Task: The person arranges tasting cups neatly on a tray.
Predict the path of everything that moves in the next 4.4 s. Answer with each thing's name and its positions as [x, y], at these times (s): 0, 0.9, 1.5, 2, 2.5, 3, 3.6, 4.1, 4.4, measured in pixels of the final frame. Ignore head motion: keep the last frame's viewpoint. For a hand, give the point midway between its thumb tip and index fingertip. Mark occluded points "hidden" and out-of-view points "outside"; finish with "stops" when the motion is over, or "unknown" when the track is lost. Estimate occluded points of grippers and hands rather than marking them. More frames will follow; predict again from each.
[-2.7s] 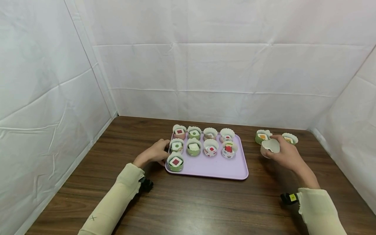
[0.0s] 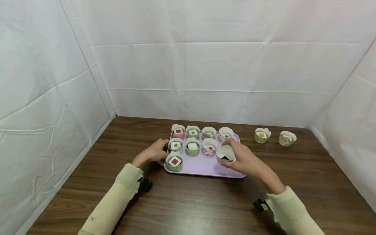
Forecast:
pink paper cup with black-and-white rice ball: [226, 155] [202, 159] [194, 162] stops
right hand: [223, 152] [199, 155] [191, 158] [192, 156] [192, 157] [193, 157] [199, 154] [204, 146] [219, 141]

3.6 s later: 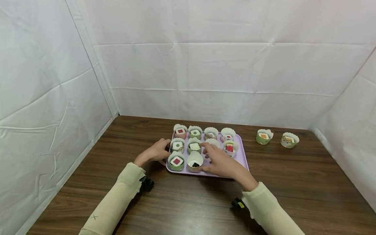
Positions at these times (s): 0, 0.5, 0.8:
right hand: [200, 155] [206, 146] [221, 141]

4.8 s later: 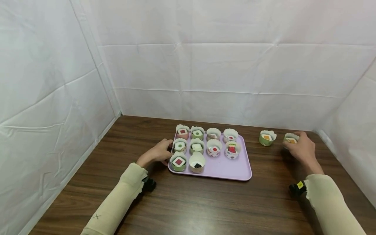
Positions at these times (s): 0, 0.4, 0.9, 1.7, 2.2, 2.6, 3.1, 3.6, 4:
green paper cup with orange-centered sushi: [291, 141] [285, 142] [278, 144] [267, 144] [257, 146] [251, 147] [244, 149] [236, 150] [226, 154]
right hand: [288, 136] [281, 137] [274, 138] [263, 139] [254, 142] [248, 144] [241, 145] [232, 147] [222, 150]

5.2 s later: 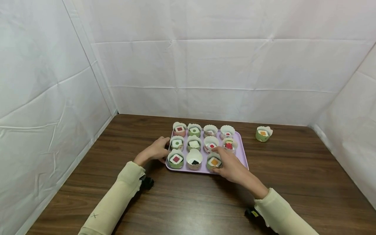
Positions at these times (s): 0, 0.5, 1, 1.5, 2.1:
right hand: [212, 158] [214, 158] [214, 157] [217, 153] [229, 139]

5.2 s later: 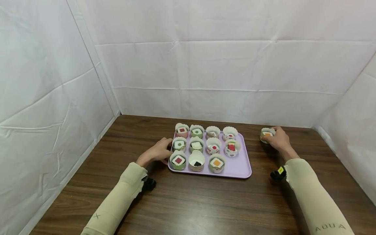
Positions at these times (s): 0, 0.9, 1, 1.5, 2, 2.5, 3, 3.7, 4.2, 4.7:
green paper cup with orange-centered sushi: [268, 135] [269, 142] [267, 144] [263, 148] [259, 151] [250, 155] [241, 161] [238, 164] stops
right hand: [265, 133] [266, 138] [265, 139] [260, 144] [254, 148] [245, 153] [237, 160] [233, 162] [236, 161] [240, 150]

